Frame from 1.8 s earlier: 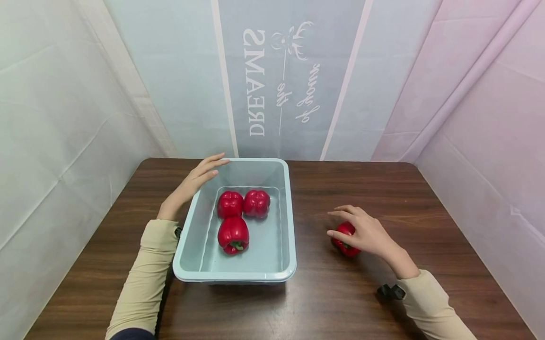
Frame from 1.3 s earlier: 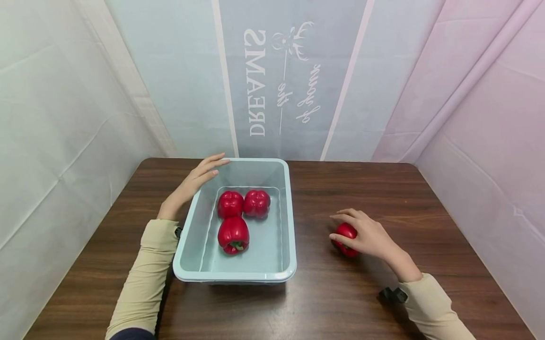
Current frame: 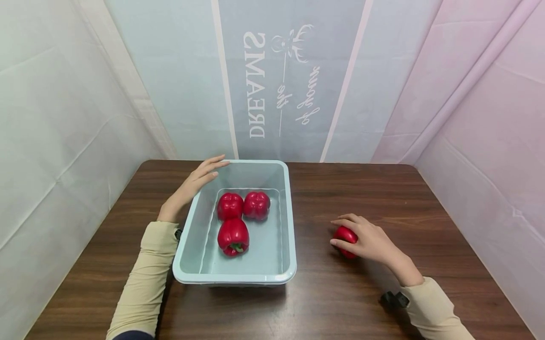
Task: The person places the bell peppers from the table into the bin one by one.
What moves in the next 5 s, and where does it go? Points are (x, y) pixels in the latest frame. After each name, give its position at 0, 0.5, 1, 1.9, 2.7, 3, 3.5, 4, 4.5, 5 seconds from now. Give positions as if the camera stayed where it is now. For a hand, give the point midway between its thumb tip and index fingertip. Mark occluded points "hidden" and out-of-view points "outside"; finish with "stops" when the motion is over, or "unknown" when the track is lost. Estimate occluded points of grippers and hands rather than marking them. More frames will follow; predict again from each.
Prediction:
red bell pepper: (347, 242) (347, 242) (347, 243) (343, 239) (342, 236) (341, 234) (339, 231) (338, 228) (337, 225) (337, 222)
right hand: (338, 235) (339, 234) (339, 236) (336, 232) (333, 228) (333, 227) (331, 224) (329, 220) (329, 217) (328, 214)

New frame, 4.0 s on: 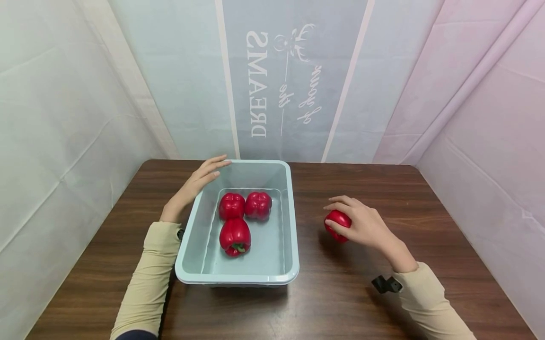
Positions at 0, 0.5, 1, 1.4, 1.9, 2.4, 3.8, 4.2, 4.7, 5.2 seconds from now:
red bell pepper: (340, 226) (339, 223) (339, 220) (338, 218) (337, 216) (335, 214) (330, 211) (330, 212) (328, 211) (326, 208)
right hand: (331, 218) (331, 215) (330, 213) (330, 211) (328, 209) (328, 206) (321, 203) (321, 204) (320, 203) (318, 200)

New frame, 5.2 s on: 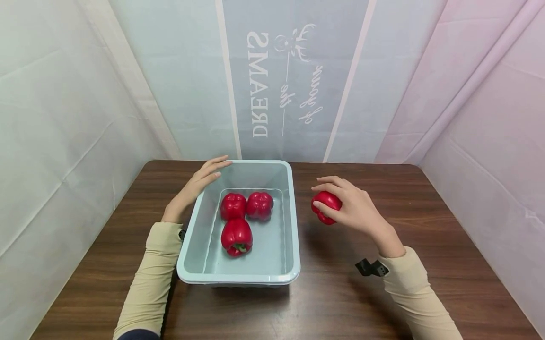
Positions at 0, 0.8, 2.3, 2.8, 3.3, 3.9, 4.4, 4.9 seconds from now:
red bell pepper: (327, 208) (324, 206) hidden (318, 202) (314, 195) (311, 196) stops

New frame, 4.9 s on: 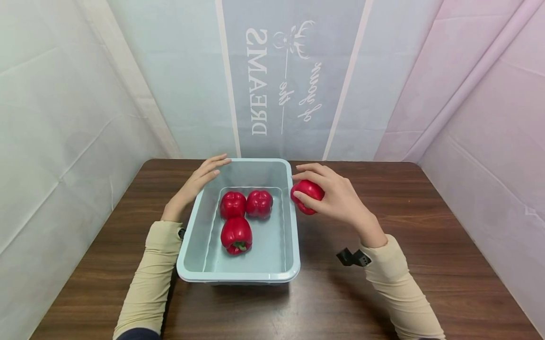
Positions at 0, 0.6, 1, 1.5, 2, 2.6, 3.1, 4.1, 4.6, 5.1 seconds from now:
red bell pepper: (307, 196) (304, 194) (300, 191) (298, 189) (295, 192) (290, 193) (287, 195) (281, 199) (278, 200) (274, 201)
right hand: (299, 188) (294, 183) (291, 179) (288, 179) (285, 181) (279, 185) (275, 189) (267, 193) (264, 194) (261, 196)

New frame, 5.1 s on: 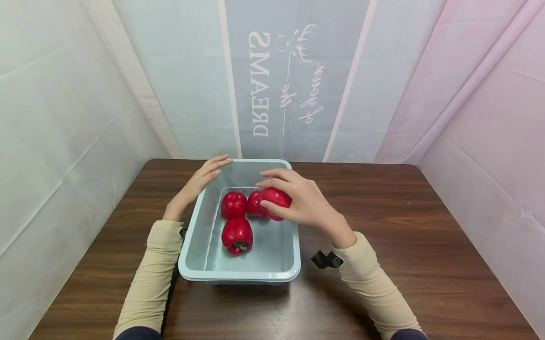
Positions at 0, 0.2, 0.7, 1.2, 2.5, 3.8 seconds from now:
red bell pepper: (276, 203) (275, 204) (272, 205) (270, 205) (264, 233) (264, 233)
right hand: (264, 198) (263, 198) (260, 198) (260, 197) (266, 200) (274, 204)

